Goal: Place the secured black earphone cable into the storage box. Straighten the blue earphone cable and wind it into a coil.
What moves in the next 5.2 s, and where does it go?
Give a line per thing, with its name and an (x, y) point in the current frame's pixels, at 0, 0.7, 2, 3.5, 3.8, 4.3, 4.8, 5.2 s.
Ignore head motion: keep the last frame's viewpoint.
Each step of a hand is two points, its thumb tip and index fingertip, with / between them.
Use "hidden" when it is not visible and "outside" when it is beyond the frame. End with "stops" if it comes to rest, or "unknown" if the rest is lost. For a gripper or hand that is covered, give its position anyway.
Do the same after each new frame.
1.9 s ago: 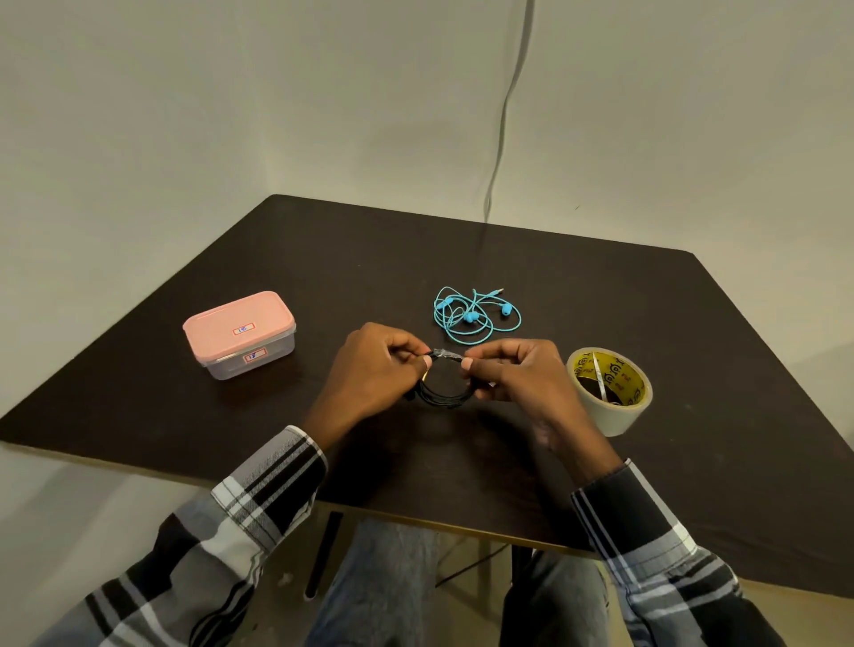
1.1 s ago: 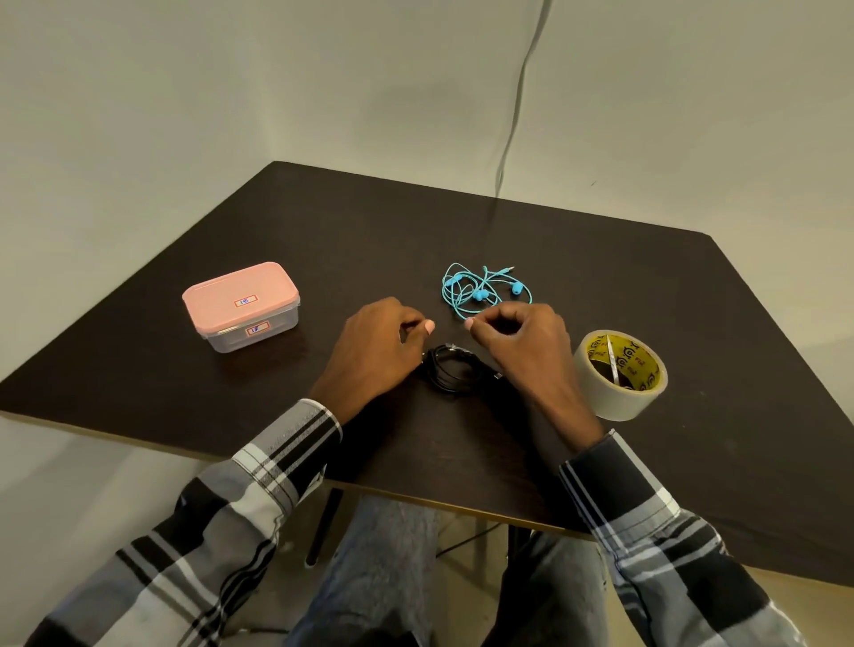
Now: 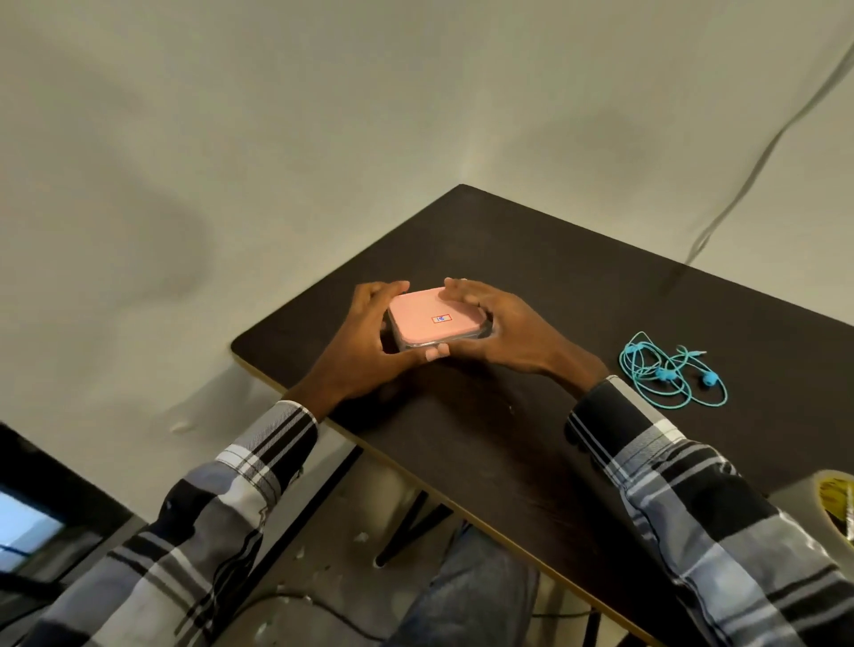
black earphone cable coil: (608, 446) (608, 446) (608, 446) (467, 325) (463, 329) (467, 339) (485, 339) (505, 340)
pink box lid: (436, 315) (442, 274) (455, 306) stops
left hand: (439, 355)/(409, 287) (440, 359)/(400, 270) (607, 373)/(598, 368) (447, 307)/(449, 307) (445, 301)/(441, 302) (463, 311)/(443, 304) (557, 306)/(546, 307) (657, 397)/(656, 370)
right hand: (445, 345)/(443, 291) (474, 273)/(475, 283) (643, 365)/(646, 363) (487, 307)/(488, 307) (477, 315)/(481, 316) (479, 322)/(480, 320) (609, 346)/(605, 344) (676, 413)/(679, 391)

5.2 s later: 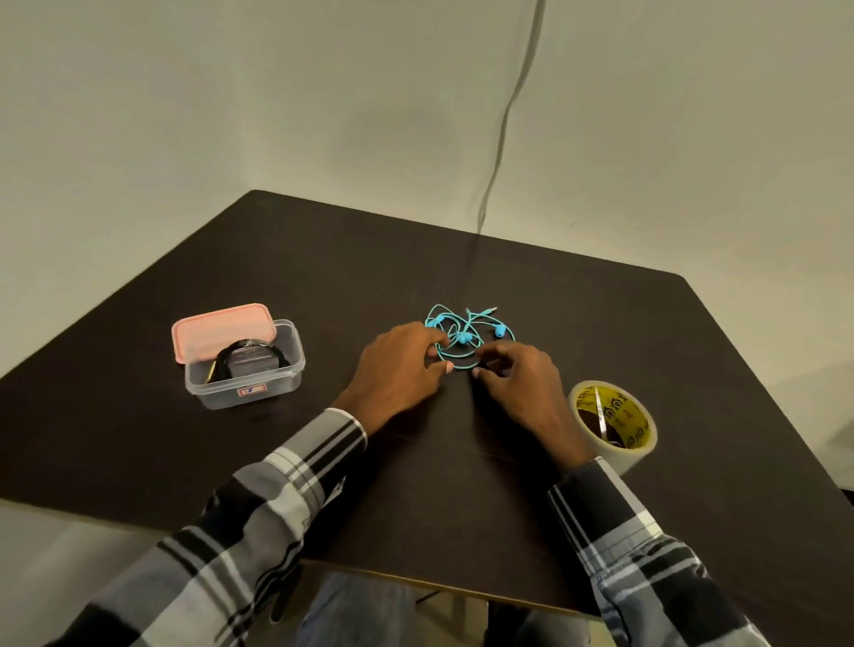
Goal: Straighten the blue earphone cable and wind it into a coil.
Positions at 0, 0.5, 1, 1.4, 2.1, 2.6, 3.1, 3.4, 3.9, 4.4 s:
blue earphones: (464, 334) (482, 332) (510, 339) (527, 328) (568, 297) (556, 339) (559, 346) (545, 338) (531, 355) (508, 370)
left hand: (452, 362)/(448, 338) (463, 362)/(466, 330) (489, 279)/(485, 287) (498, 207)/(490, 213) (439, 202)/(402, 217) (440, 262)/(395, 202) (523, 196)/(513, 213) (430, 155)/(424, 175) (526, 264)/(531, 236) (405, 168)/(425, 170)
right hand: (475, 371)/(474, 350) (485, 372)/(478, 373) (512, 275)/(509, 277) (563, 220)/(561, 238) (598, 208)/(618, 247) (578, 208)/(572, 214) (547, 238)/(546, 239) (569, 271)/(567, 263) (540, 235)/(543, 237) (593, 249)/(585, 256)

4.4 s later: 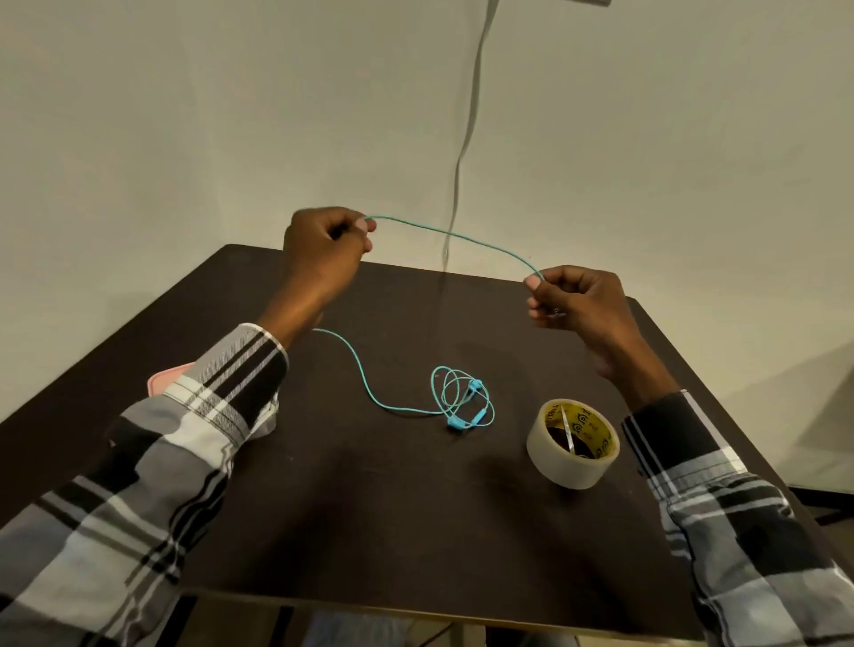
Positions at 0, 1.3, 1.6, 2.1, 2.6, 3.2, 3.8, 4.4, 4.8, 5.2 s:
blue earphones: (447, 394) (436, 385) (440, 392) (438, 383) (451, 375) (437, 384) (419, 364) (441, 376) (459, 367) (454, 365)
left hand: (359, 223)/(377, 224) (490, 251)/(485, 262) (400, 221)/(397, 226) (432, 242)/(429, 244) (410, 217)/(412, 219) (467, 237)/(463, 250) (406, 224)/(406, 240) (432, 222)/(433, 240) (418, 228)/(423, 242) (459, 236)/(461, 251)
right hand: (531, 282)/(527, 288) (495, 267)/(486, 256) (585, 227)/(578, 221) (527, 289)/(527, 261) (586, 211)/(578, 211) (464, 254)/(457, 237) (580, 209)/(568, 218) (513, 202)/(506, 205) (581, 200)/(573, 205) (460, 239)/(454, 240)

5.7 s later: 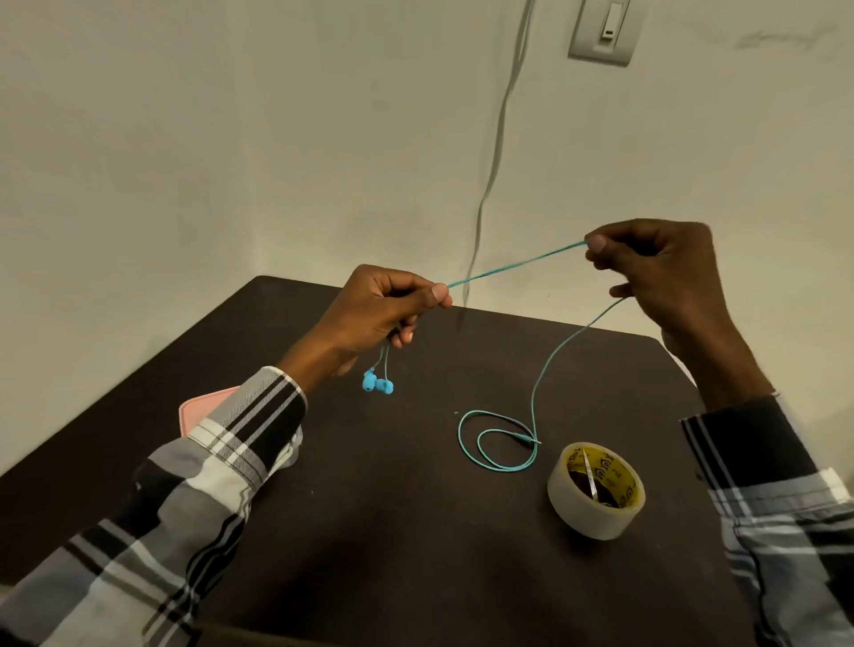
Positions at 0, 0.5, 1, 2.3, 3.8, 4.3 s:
blue earphones: (496, 407) (459, 408) (516, 404) (491, 392) (453, 355) (477, 349)
left hand: (442, 288)/(449, 300) (476, 300)/(479, 309) (454, 306)/(454, 327) (449, 317)/(457, 332) (406, 252)/(422, 254) (461, 344)/(472, 347)
right hand: (594, 235)/(587, 235) (475, 316)/(468, 314) (559, 263)/(553, 264) (518, 349)/(503, 334) (494, 416)/(495, 426) (512, 329)/(512, 321)

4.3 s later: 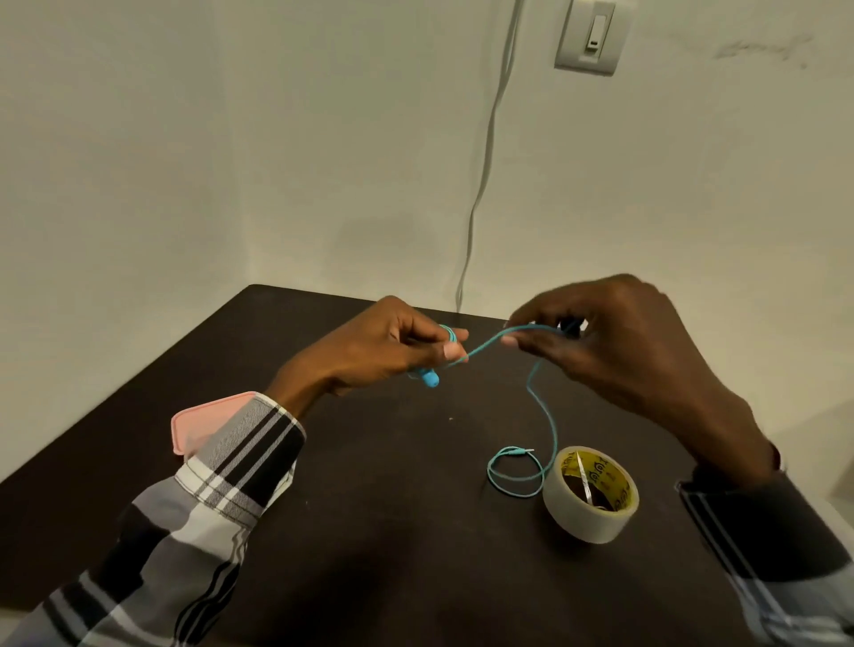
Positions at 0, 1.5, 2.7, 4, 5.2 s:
blue earphones: (470, 356) (430, 366) (404, 295) (401, 336) (418, 352)
left hand: (454, 352)/(465, 354) (422, 296)/(434, 307) (393, 251)/(416, 254) (405, 298)/(412, 306) (426, 328)/(440, 333)
right hand: (503, 336)/(503, 329) (457, 393)/(449, 407) (448, 357)/(436, 361) (468, 375)/(453, 378) (463, 417)/(452, 417)

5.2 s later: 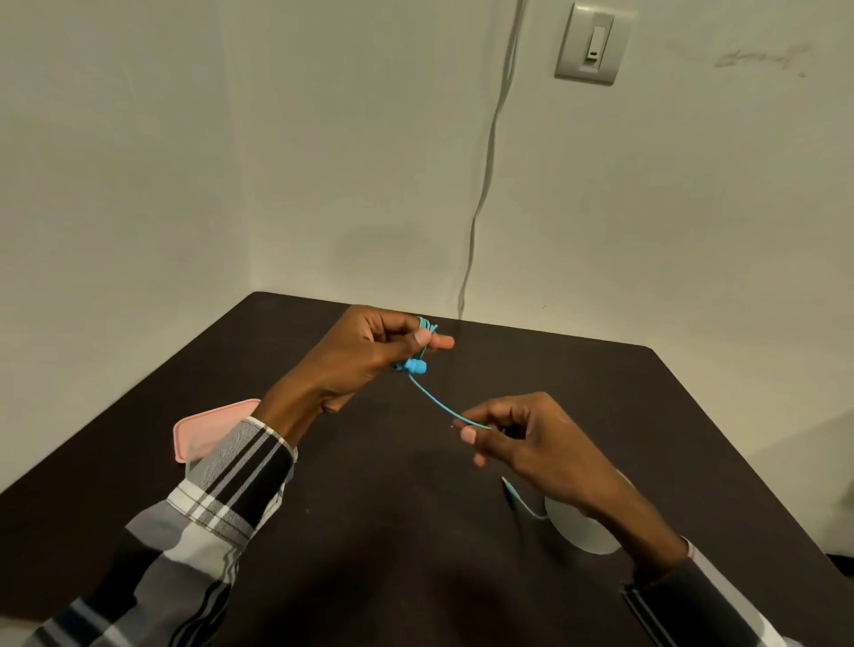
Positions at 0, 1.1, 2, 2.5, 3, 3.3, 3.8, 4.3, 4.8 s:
blue earphones: (419, 360) (457, 372) (459, 407) (467, 410) (465, 414) (466, 417) (472, 413) (481, 419) (479, 415)
left hand: (427, 336)/(441, 341) (456, 337)/(481, 350) (474, 382)/(481, 404) (463, 370)/(470, 404) (462, 374)/(467, 409) (466, 377)/(467, 408) (477, 369)/(475, 400) (488, 377)/(487, 410) (479, 372)/(482, 405)
right hand: (464, 426)/(453, 426) (475, 388)/(466, 379) (495, 380)/(480, 369) (480, 366)/(464, 364) (481, 394)/(470, 381) (484, 401)/(479, 380) (480, 398)/(488, 376) (487, 397)/(497, 363) (488, 390)/(496, 383)

